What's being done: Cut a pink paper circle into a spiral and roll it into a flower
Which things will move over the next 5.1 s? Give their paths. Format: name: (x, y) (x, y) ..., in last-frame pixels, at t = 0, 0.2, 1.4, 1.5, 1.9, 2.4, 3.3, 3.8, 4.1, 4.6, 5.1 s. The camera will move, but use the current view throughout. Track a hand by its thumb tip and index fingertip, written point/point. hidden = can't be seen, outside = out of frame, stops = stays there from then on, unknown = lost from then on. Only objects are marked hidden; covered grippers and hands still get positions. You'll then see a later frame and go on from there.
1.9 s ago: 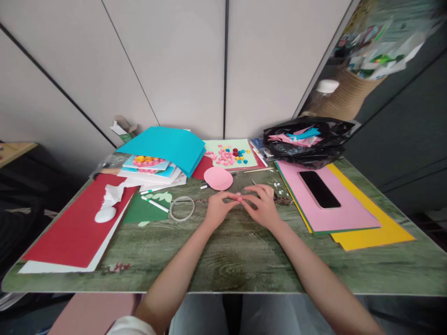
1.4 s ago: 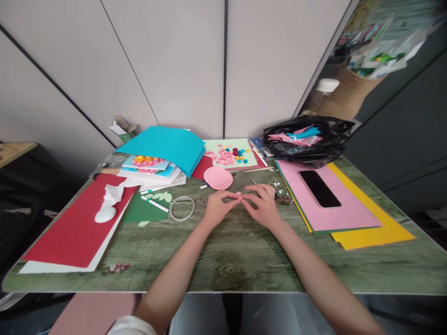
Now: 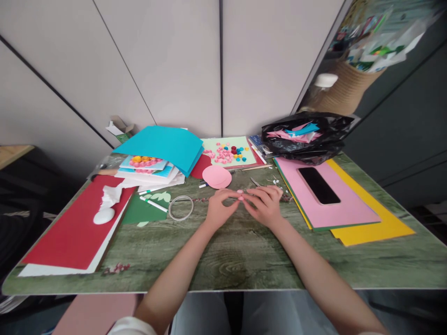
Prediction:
left hand: (238, 201)/(242, 197) (239, 200)/(240, 196) (241, 201)/(238, 192) (241, 201)/(238, 192) (242, 202)/(239, 191) (242, 202)/(240, 192) (242, 202)/(239, 188) (242, 204)/(242, 190) stops

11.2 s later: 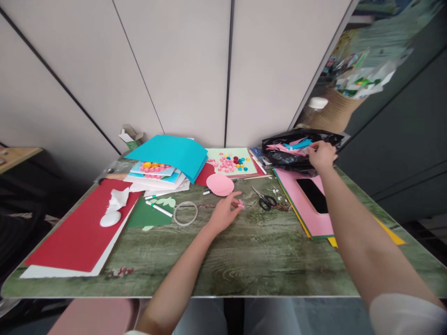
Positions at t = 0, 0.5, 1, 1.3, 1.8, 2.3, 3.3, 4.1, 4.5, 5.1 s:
left hand: (242, 208)/(242, 194) (241, 207)/(242, 195) (240, 201)/(235, 189) (241, 201)/(235, 189) (249, 209)/(244, 195) (244, 206)/(243, 197) (246, 205)/(249, 205) stops
right hand: (310, 147)/(312, 147) (294, 150)/(289, 148) (261, 178)/(257, 175) (247, 204)/(242, 202) (254, 209)/(248, 207) (250, 208)/(250, 207) (251, 207)/(253, 200) (249, 209)/(253, 198) stops

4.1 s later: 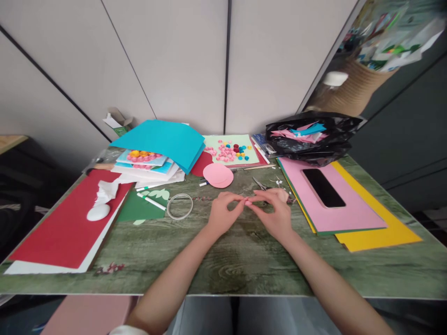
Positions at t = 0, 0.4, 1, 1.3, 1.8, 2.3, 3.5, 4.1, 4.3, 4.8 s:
left hand: (244, 201)/(247, 201) (243, 202)/(246, 201) (241, 203)/(247, 202) (247, 206)/(249, 204) (248, 204)/(249, 208) (248, 206)/(249, 213) (243, 207)/(243, 208) (243, 205)/(243, 206) (244, 206)/(245, 208) (243, 207)/(245, 211)
right hand: (249, 204)/(253, 192) (247, 203)/(251, 189) (248, 202)/(253, 188) (249, 203)/(252, 187) (248, 206)/(250, 211) (247, 207)/(250, 212) (245, 206)/(247, 208) (245, 204)/(246, 206) (244, 204)/(246, 208) (245, 205)/(247, 210)

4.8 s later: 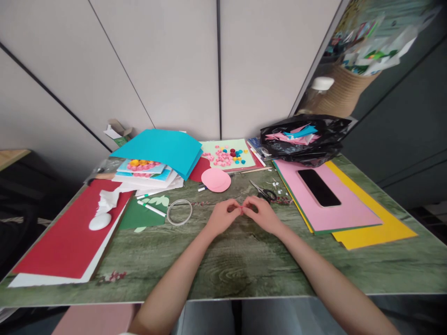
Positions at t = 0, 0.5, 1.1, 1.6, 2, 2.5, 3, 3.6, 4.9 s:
small rolled pink paper flower: (242, 210) (243, 212) (242, 209) (241, 209) (242, 205) (238, 203) (237, 203) (223, 190) (226, 144)
pointed wooden stick: (256, 169) (256, 169) (256, 169) (256, 169) (256, 169) (256, 169) (254, 171) (262, 167) (293, 148)
left hand: (240, 210)/(243, 213) (243, 212)/(244, 213) (241, 211)/(241, 212) (240, 209)/(239, 210) (242, 208)/(243, 206) (240, 201)/(241, 202) (239, 201)/(239, 202) (227, 190)/(227, 192) (226, 145)/(225, 148)
right hand: (242, 209)/(245, 213) (244, 210)/(246, 213) (243, 209)/(244, 211) (241, 208)/(243, 210) (242, 205)/(244, 208) (255, 193)/(255, 195) (260, 175)/(256, 170) (261, 170)/(261, 158) (250, 149)/(246, 151)

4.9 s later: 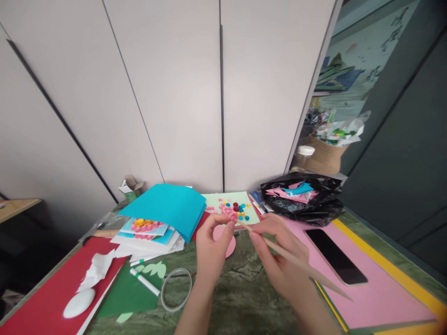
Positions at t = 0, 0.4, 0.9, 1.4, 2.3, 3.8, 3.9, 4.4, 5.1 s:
small rolled pink paper flower: (233, 219) (232, 218) (233, 218) (232, 216) (233, 217) (243, 221) (243, 221) (238, 219) (241, 222)
pointed wooden stick: (293, 260) (289, 263) (281, 267) (279, 272) (282, 285) (266, 252) (265, 252) (269, 245) (271, 245)
left hand: (233, 221)/(232, 222) (233, 221)/(231, 222) (233, 222)/(232, 221) (231, 220)/(231, 221) (233, 219)/(232, 220) (240, 224)/(239, 220) (241, 224)/(239, 219) (240, 222)/(235, 215) (244, 224)/(239, 217)
right hand: (256, 235)/(252, 238) (252, 236)/(247, 238) (245, 237)/(241, 235) (250, 241)/(241, 237) (250, 245)/(258, 253) (246, 223)/(240, 219) (245, 224)/(239, 219) (245, 222)/(237, 217) (247, 222)/(241, 219)

